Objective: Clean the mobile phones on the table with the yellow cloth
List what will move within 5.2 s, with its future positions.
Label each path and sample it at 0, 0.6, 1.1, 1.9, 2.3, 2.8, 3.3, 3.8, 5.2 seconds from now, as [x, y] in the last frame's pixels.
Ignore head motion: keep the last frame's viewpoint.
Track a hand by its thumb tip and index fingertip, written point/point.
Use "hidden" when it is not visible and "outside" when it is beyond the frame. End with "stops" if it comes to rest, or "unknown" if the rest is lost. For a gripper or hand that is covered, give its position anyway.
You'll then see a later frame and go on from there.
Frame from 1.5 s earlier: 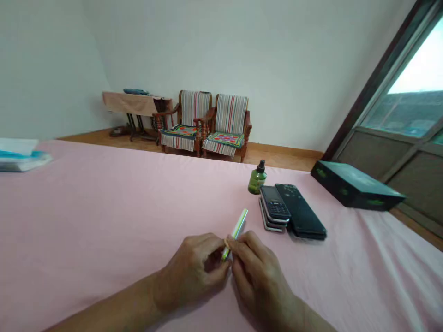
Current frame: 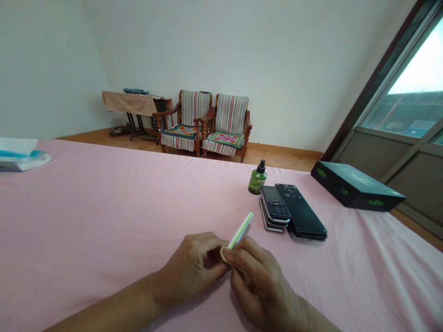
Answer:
white keypad phone: [239, 235] [232, 241] [230, 241] [229, 239] [229, 239] [230, 240] [230, 239] [231, 238] [239, 257]
yellow cloth: [225, 255] [258, 243] [259, 237] [259, 236] [258, 240] [256, 240] [254, 239] [257, 243] [248, 240]
left hand: [229, 261]/[230, 266] [215, 257]/[219, 262] [208, 254]/[209, 260] [210, 250]/[209, 255] [211, 250]/[209, 254] [212, 250]/[211, 255] [214, 249]/[212, 253] [213, 247]/[213, 250] [223, 283]/[225, 271]
right hand: [238, 269]/[220, 262] [257, 230]/[251, 226] [259, 225]/[255, 224] [261, 222]/[257, 221] [257, 226]/[251, 230] [256, 226]/[248, 225] [257, 224]/[252, 221] [258, 228]/[254, 227] [249, 229]/[245, 234]

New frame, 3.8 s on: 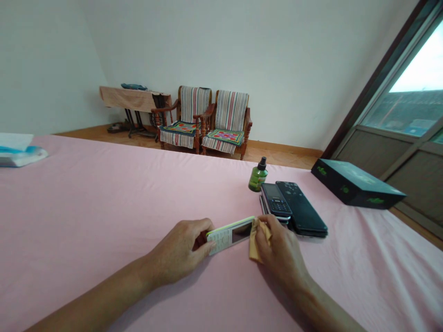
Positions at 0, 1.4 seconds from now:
white keypad phone: [231, 235] [239, 253]
yellow cloth: [258, 240] [248, 237]
left hand: [214, 244]/[214, 247] [223, 279]/[225, 268]
right hand: [259, 225]/[254, 224] [250, 226]/[245, 231]

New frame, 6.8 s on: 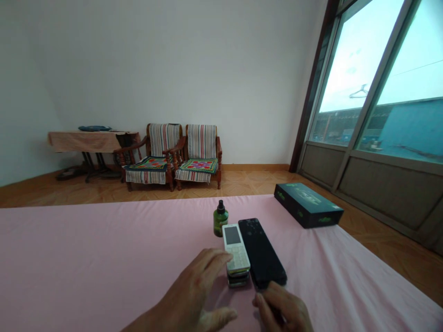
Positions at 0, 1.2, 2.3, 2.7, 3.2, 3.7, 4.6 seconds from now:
white keypad phone: [235, 247] [233, 250] [232, 248] [213, 257] [174, 268] [183, 270] [179, 274]
left hand: [232, 316]/[238, 262] [228, 254]/[235, 241] [233, 249]/[236, 236] [213, 257]/[218, 245] [175, 269]/[182, 253] [186, 277]/[183, 252] [190, 293]/[180, 243]
right hand: [260, 296]/[259, 317] [247, 280]/[256, 254] [228, 295]/[237, 252] [206, 321]/[209, 263] outside/[183, 272] outside/[188, 275] [209, 316]/[206, 275]

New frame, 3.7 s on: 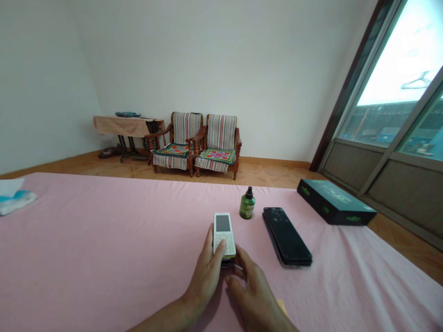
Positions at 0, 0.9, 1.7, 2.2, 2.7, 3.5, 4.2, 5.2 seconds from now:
white keypad phone: [224, 234] [222, 235] [182, 234] [183, 254] stops
dark keypad phone: hidden hidden [223, 236] [226, 238] [208, 230] [182, 231] [178, 249] [178, 249]
blue keypad phone with silver trim: hidden hidden hidden hidden [224, 240] [224, 240] [214, 234] [188, 236]
gray rounded touchscreen phone: hidden hidden hidden hidden [223, 266] [223, 266] [223, 266] [226, 246]
left hand: [225, 240]/[217, 223] [228, 253]/[216, 215] [186, 241]/[181, 220] [232, 255]/[225, 219] [210, 239]/[207, 214] [203, 242]/[198, 220] [215, 244]/[210, 220] [230, 264]/[224, 229]
right hand: [230, 281]/[225, 240] [241, 273]/[239, 242] [243, 263]/[238, 250] [242, 265]/[235, 260] [241, 266]/[233, 265] [241, 268]/[232, 259] [240, 268]/[231, 264] [240, 269]/[229, 266]

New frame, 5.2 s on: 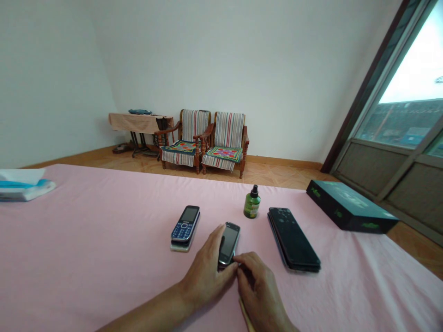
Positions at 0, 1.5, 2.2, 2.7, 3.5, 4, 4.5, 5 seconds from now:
blue keypad phone with silver trim: [186, 224] [186, 224] [186, 224] [186, 224] [182, 238] [179, 244] [177, 240] [180, 243]
gray rounded touchscreen phone: [228, 243] [180, 214] [184, 221] [184, 221] [192, 218] [184, 223] [189, 223] [182, 226]
left hand: [232, 263]/[228, 226] [180, 220]/[180, 199] [187, 228]/[186, 212] [183, 210]/[182, 207] [185, 208]/[199, 209] [187, 224]/[183, 211] [187, 250]/[186, 216] [190, 250]/[187, 214]
right hand: [242, 268]/[231, 264] [243, 269]/[230, 265] [243, 269]/[231, 266] [228, 257]/[221, 246] [198, 213]/[204, 210] [203, 209]/[205, 204] [189, 206]/[192, 203] [189, 207]/[191, 208]

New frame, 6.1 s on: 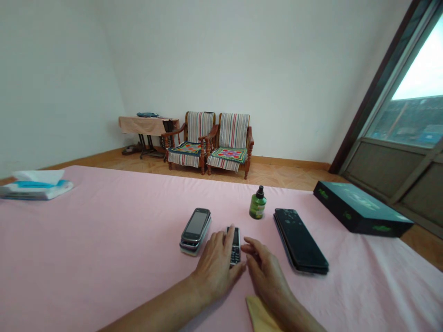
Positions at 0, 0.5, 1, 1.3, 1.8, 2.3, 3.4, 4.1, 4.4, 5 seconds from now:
silver and black keypad phone: [234, 245] [235, 247] [208, 220] [199, 219] [199, 221] stops
black smartphone with patterned back: [301, 239] [301, 239] [301, 239] [301, 239] [301, 239] [301, 239] [293, 231] [254, 252] [245, 252] [218, 245]
left hand: [239, 264]/[236, 229] [233, 262]/[236, 241] [206, 230]/[204, 206] [198, 222]/[193, 203] [204, 223]/[195, 202] [225, 279]/[224, 285] [225, 274]/[226, 280] [224, 274]/[228, 279] [225, 275]/[227, 282] [224, 280]/[223, 291]
right hand: [250, 256]/[244, 239] [248, 257]/[242, 244] [250, 258]/[245, 243] [250, 259]/[243, 245] [251, 259]/[243, 247] [262, 246]/[255, 232] [289, 237]/[306, 212] [260, 263]/[261, 232] [259, 285]/[249, 236] [240, 257]/[233, 234]

